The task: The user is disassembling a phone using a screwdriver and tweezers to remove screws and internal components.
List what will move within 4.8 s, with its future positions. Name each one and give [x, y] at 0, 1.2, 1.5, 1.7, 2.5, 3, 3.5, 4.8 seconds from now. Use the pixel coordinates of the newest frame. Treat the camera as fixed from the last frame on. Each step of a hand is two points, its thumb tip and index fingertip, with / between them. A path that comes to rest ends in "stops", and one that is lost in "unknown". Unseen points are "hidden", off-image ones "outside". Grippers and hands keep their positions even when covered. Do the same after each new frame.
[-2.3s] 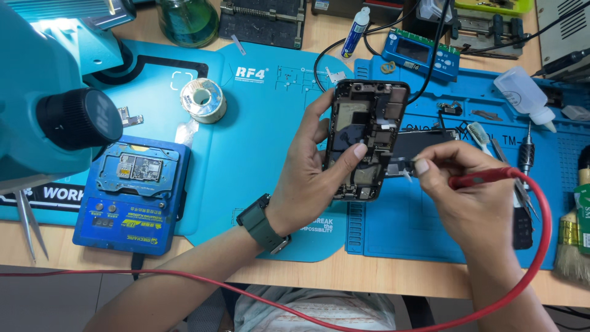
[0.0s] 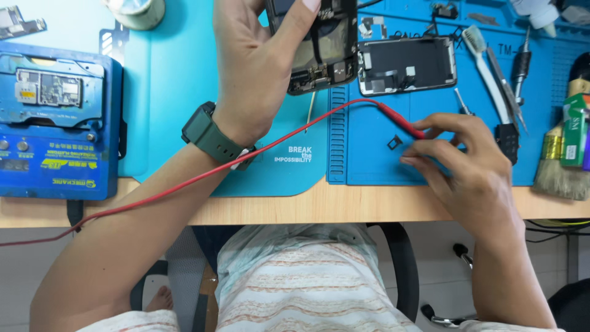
opened phone housing: [318, 41] outside [319, 13] [325, 31] [328, 65] [322, 69] [325, 75] [320, 24]
phone logic board: [339, 9] outside outside outside [346, 24] [337, 25] [338, 29] outside
red test probe with cable: [406, 125] [424, 133] stops
left hand: outside [313, 4]/outside [324, 25]/outside [331, 42]/outside [349, 51]/[329, 5] [340, 51]/[327, 14] [345, 56]/outside [339, 32]/outside
right hand: [409, 155]/[412, 155] outside outside [361, 68]/[380, 36] [340, 88]/[362, 56] [339, 84]/[346, 62] [339, 95]/[349, 71] [364, 90]/[358, 56]

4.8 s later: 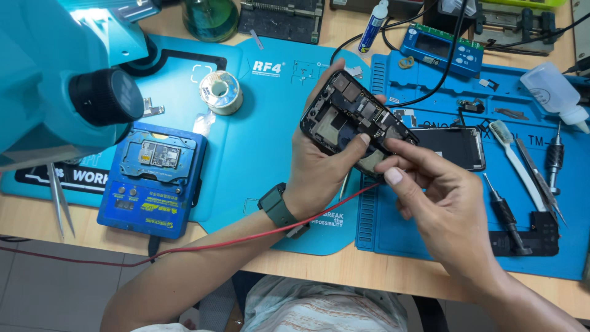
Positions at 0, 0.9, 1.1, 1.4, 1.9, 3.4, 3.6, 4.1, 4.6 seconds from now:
opened phone housing: [358, 126] [354, 127] [360, 134] [371, 151] [416, 167] [402, 138] [386, 151] [324, 176] [311, 157]
phone logic board: [362, 104] [352, 107] [359, 113] [366, 130] [388, 145] [369, 140] [356, 141] [298, 157] [284, 141]
metal tweezers: [537, 177] [537, 177] [537, 177] [537, 177] [537, 177] [537, 177] [537, 177] [537, 177] [543, 197]
left hand: [372, 136]/[342, 69] [368, 137]/[334, 72] [368, 150]/[377, 113] [375, 169]/[374, 91] [380, 169]/[387, 149] [385, 154]/[391, 129] [375, 149]/[379, 126] [323, 164]/[321, 151] [306, 149]/[301, 135]
right hand: [392, 177]/[389, 146] [413, 169]/[395, 153] [410, 172]/[420, 148] [406, 196]/[416, 180] [459, 134]/[460, 124] [417, 154]/[413, 136] [506, 162]/[516, 142] [541, 190]/[545, 180] [558, 228]/[549, 218]

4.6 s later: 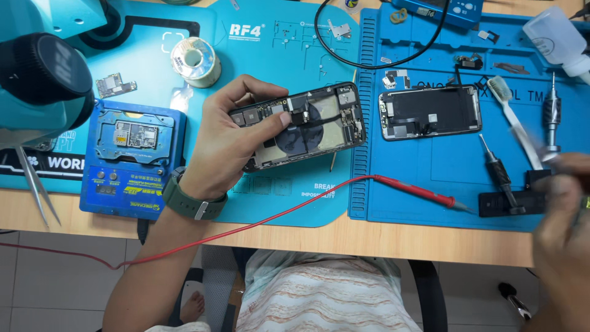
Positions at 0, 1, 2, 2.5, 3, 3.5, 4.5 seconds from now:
opened phone housing: [297, 126] [297, 128] [378, 202] [374, 201] [367, 200] [366, 199] [378, 202]
phone logic board: [267, 112] [269, 119] [361, 177] stops
metal tweezers: [544, 155] hidden [511, 211] [480, 158] [460, 170] [452, 171] [437, 246]
left hand: [290, 119]/[284, 103] [287, 125]/[281, 107] [378, 201]/[369, 182] [417, 235]/[426, 213] [419, 236]/[419, 222] [416, 232]/[415, 220] [372, 215]/[370, 189]
right hand: [556, 186]/[548, 176] outside [470, 205]/[487, 199] [434, 180]/[451, 169] [421, 194]/[422, 195] [423, 195]/[422, 188] [406, 264]/[401, 212]

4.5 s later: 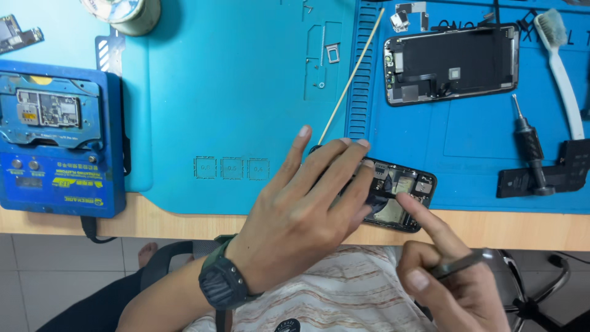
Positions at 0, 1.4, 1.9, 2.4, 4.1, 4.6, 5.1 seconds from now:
phone logic board: [376, 173] [388, 186] [372, 184] [372, 185] [474, 148] [483, 19] [463, 45]
metal tweezers: [456, 265] [400, 212] [394, 191] [400, 170] [567, 177] [537, 167] [510, 158]
left hand: [370, 205]/[369, 176] [376, 192]/[379, 166] [355, 200]/[353, 169] [352, 198]/[357, 173] [421, 202]/[418, 89] [385, 73]/[398, 65] [394, 88]/[388, 30]
right hand: [409, 266]/[405, 196] [379, 206]/[394, 162] [382, 199]/[378, 159] [386, 199]/[377, 159] [451, 159]/[511, 127] unknown

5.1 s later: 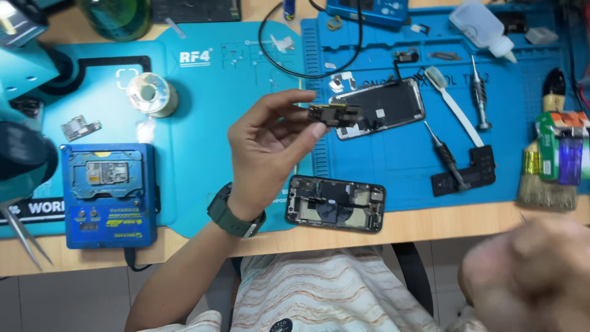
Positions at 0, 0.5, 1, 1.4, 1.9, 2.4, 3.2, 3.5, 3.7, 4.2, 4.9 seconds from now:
phone logic board: [334, 113] [344, 117] [344, 127] [345, 129] [355, 124] [351, 135] [346, 136] [333, 128] [331, 128] [343, 142] [345, 141]
metal tweezers: [401, 163] [389, 160] [377, 158] [380, 154] [408, 158] [409, 176] [399, 177] [395, 163] [397, 165] [392, 156] [382, 159]
left hand: [321, 132]/[310, 103] [332, 143]/[320, 110] [346, 145]/[337, 113] [346, 142]/[340, 116] [331, 129]/[335, 118] [339, 136]/[348, 123] [342, 138]/[353, 126] [345, 133]/[339, 118] [343, 135]/[335, 120] [341, 144]/[341, 125] [338, 144]/[341, 128]
right hand: [498, 244]/[518, 261] [346, 134]/[358, 107] [346, 147]/[342, 115] [348, 143]/[350, 111] [371, 135]/[387, 122] [374, 152]/[395, 116] [368, 155]/[395, 106] [351, 147]/[361, 126] [354, 142]/[360, 129] [355, 138]/[355, 128] [354, 135]/[353, 127]

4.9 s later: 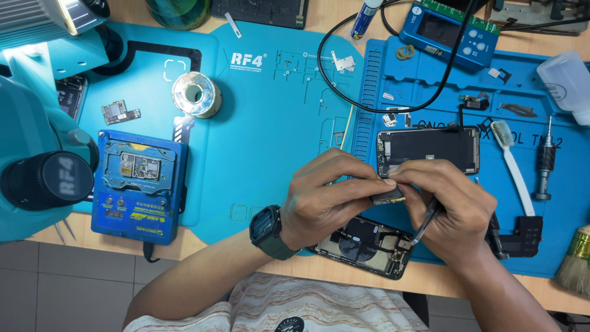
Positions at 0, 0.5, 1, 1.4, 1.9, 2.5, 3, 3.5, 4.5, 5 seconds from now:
phone logic board: [387, 196] [376, 185] [377, 178] [377, 179] [377, 179] [376, 179] [378, 178] [378, 178] [380, 170] [288, 161]
metal tweezers: [423, 224] [432, 239] [441, 224] [434, 228] [431, 231] [427, 230] [426, 231] [420, 233] [412, 226] [551, 201]
left hand: [380, 199]/[389, 188] [384, 194]/[381, 186] [389, 201]/[382, 159] [386, 208]/[385, 161] [386, 205]/[381, 146] [385, 203]/[381, 147] [384, 201]/[380, 147] [360, 171]/[364, 178] [356, 177]/[374, 166] [294, 180]/[302, 142]
right hand: [398, 189]/[398, 180] [405, 195]/[411, 189] [406, 196]/[410, 177] [396, 203]/[404, 172] [395, 203]/[403, 174] [391, 204]/[401, 175] [392, 203]/[406, 176] [389, 201]/[406, 180] [376, 199]/[404, 179] [531, 214]/[544, 195]

